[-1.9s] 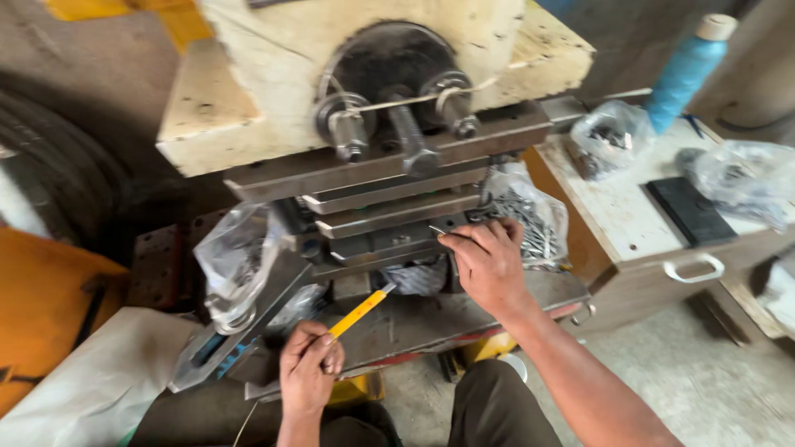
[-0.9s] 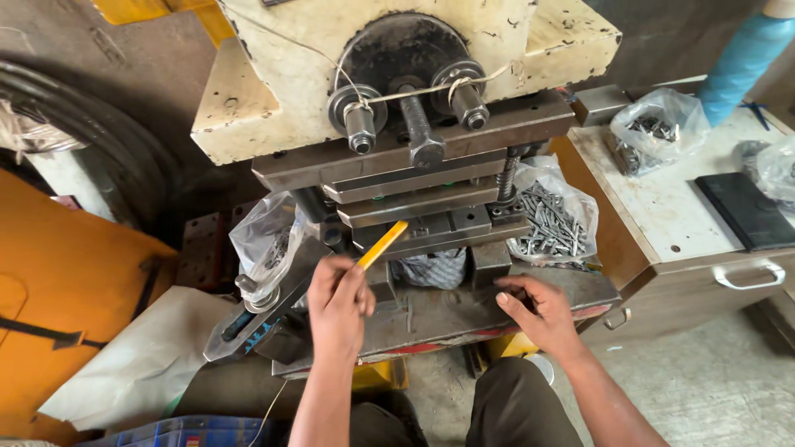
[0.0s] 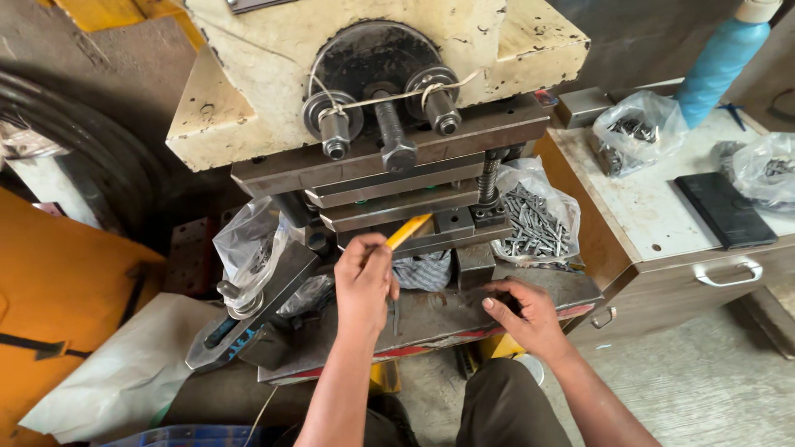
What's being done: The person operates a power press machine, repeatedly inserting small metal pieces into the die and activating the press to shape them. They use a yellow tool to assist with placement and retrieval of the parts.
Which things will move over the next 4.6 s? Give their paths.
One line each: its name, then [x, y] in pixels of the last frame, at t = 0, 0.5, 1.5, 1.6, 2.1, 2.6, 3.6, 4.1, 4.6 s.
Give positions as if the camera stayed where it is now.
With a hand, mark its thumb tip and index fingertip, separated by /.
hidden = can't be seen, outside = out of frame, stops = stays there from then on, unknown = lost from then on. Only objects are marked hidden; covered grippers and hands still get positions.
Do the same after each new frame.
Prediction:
yellow utility knife: [407, 231] [353, 305] [349, 299] [349, 298] [338, 297] [336, 297] [346, 298] stops
left hand: [385, 249]/[388, 247] [322, 318]/[322, 315] [321, 315]/[321, 313] [321, 315]/[322, 313] [317, 314]/[318, 310] [317, 312]/[316, 309] [313, 317]/[312, 314] stops
right hand: [487, 304]/[487, 288] [422, 270]/[429, 223] [434, 239]/[434, 218] [433, 250]/[436, 218] [404, 237]/[414, 193] [395, 233]/[418, 189] [458, 311]/[460, 291] [468, 307]/[474, 301] [469, 308]/[476, 304]

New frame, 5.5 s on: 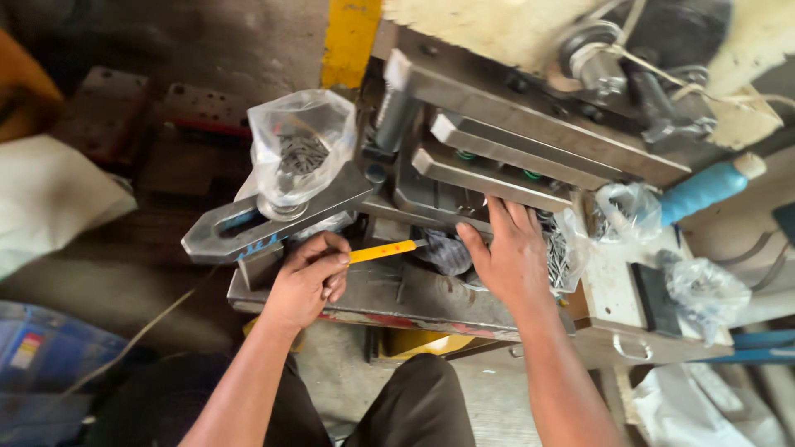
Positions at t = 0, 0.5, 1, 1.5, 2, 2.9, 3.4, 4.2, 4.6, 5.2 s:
yellow utility knife: [381, 251] [377, 249] [374, 251] [375, 250] [380, 250] [390, 255] [416, 195] [419, 191] [385, 225] [385, 258]
left hand: [344, 259]/[344, 254] [345, 256]/[345, 253] [347, 258]/[348, 256] [347, 256]/[347, 256] [350, 257]/[350, 256] [353, 264]/[352, 262] [390, 207]/[392, 208] [401, 194]/[400, 192] [352, 253]/[353, 255] [348, 272]/[348, 271]
right hand: [462, 228]/[487, 193] [444, 204]/[476, 164] [449, 205]/[475, 164] [441, 210]/[490, 172] [443, 217]/[485, 170] [428, 230]/[455, 166] [428, 226]/[452, 173] [432, 229]/[455, 201] [434, 228]/[445, 187] [415, 218]/[423, 209]

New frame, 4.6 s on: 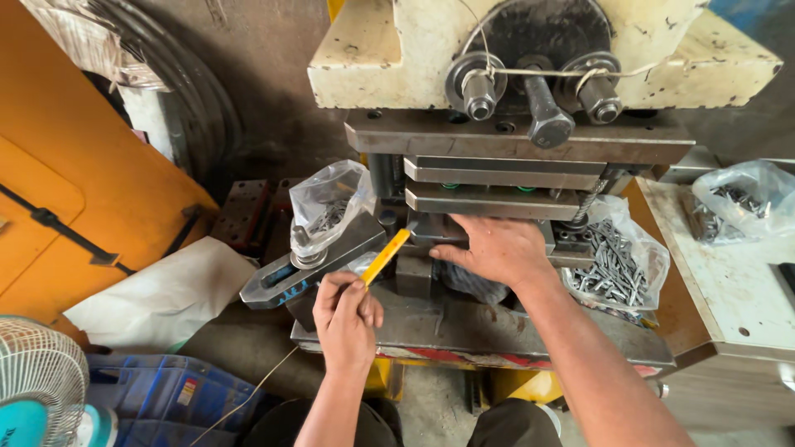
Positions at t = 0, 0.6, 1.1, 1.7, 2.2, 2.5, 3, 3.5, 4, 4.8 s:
yellow utility knife: [385, 256] [399, 288] [396, 291] [386, 284] [422, 223] [425, 226] [416, 239] [387, 277] stops
left hand: [358, 285]/[357, 286] [368, 305]/[367, 303] [371, 302]/[369, 304] [355, 301]/[354, 301] [400, 231]/[401, 229] [402, 236]/[400, 234] [401, 268]/[400, 268] [359, 297]/[357, 296] stops
right hand: [431, 252]/[446, 211] [404, 245]/[408, 235] [323, 212]/[313, 188] [433, 254]/[457, 196] [432, 256]/[459, 208] [432, 257]/[461, 208] [433, 255]/[448, 204] [431, 251]/[433, 230] [431, 242]/[437, 237] [417, 253]/[429, 192]

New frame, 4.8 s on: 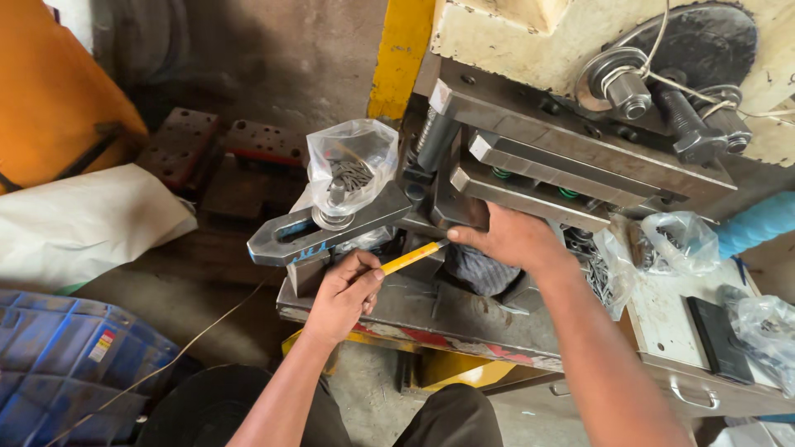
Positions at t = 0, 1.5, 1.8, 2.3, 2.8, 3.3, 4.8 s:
right hand: [450, 238]/[471, 179] [440, 350]/[456, 319] [465, 346]/[471, 338] [478, 305]/[479, 297] [485, 235]/[483, 222] [464, 217]/[493, 189] [472, 232]/[497, 192]

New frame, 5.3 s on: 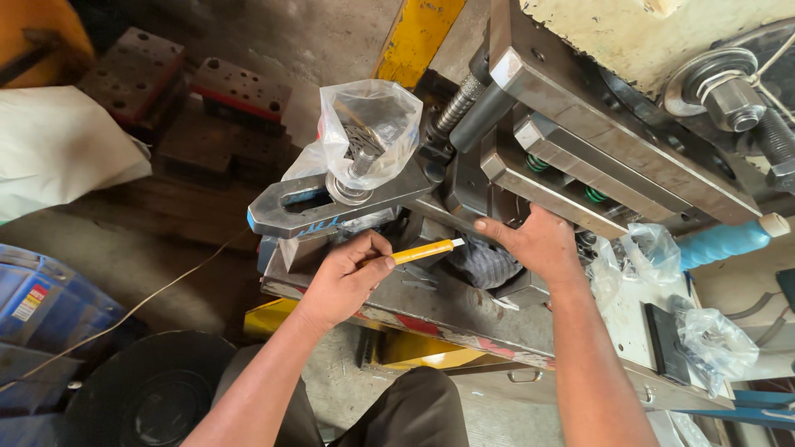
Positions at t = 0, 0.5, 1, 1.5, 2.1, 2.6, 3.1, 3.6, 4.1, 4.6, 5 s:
yellow utility knife: [421, 252] [421, 253] [417, 253] [419, 253] [420, 251] [419, 249] [420, 256] [413, 263] [415, 264] [413, 263] [414, 270]
right hand: [477, 227]/[516, 185] [477, 228]/[514, 187] [468, 229]/[511, 178] [482, 231]/[516, 177] [481, 229]/[524, 179] [477, 233]/[515, 186] [488, 236]/[518, 201] [514, 341]/[514, 335] [528, 365]/[526, 361] [532, 368]/[531, 362] [529, 369]/[531, 366]

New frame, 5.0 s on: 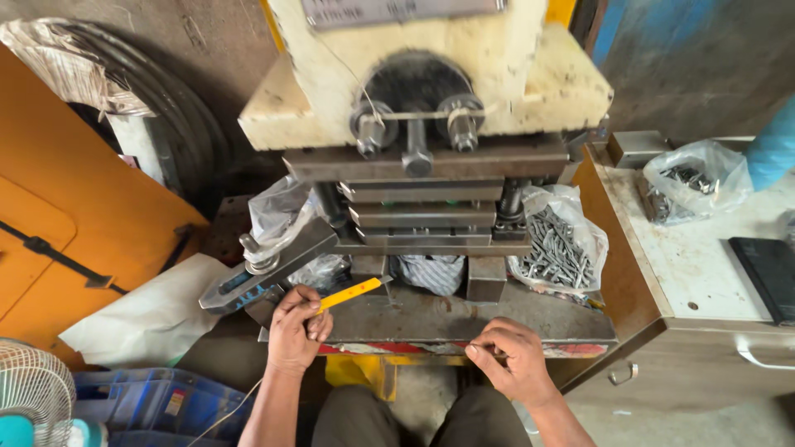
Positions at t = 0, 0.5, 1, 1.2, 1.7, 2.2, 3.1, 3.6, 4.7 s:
yellow utility knife: [349, 293] [343, 291] [354, 224] [348, 222] [351, 226] [363, 227] [371, 225] [348, 232] [354, 287]
left hand: [315, 303]/[314, 302] [311, 306]/[308, 304] [332, 230]/[331, 228] [330, 231]/[329, 229] [337, 242]/[332, 240] [343, 239]/[342, 237] [353, 236]/[351, 235] [330, 253]/[325, 254] [332, 296]/[329, 294]
right hand: [469, 347]/[477, 345] [464, 343]/[471, 342] [463, 343]/[470, 341] [462, 343]/[467, 339] [460, 342]/[466, 338] [460, 343]/[465, 338] [458, 343]/[464, 338] [460, 342]/[466, 337] [261, 216]/[261, 208]

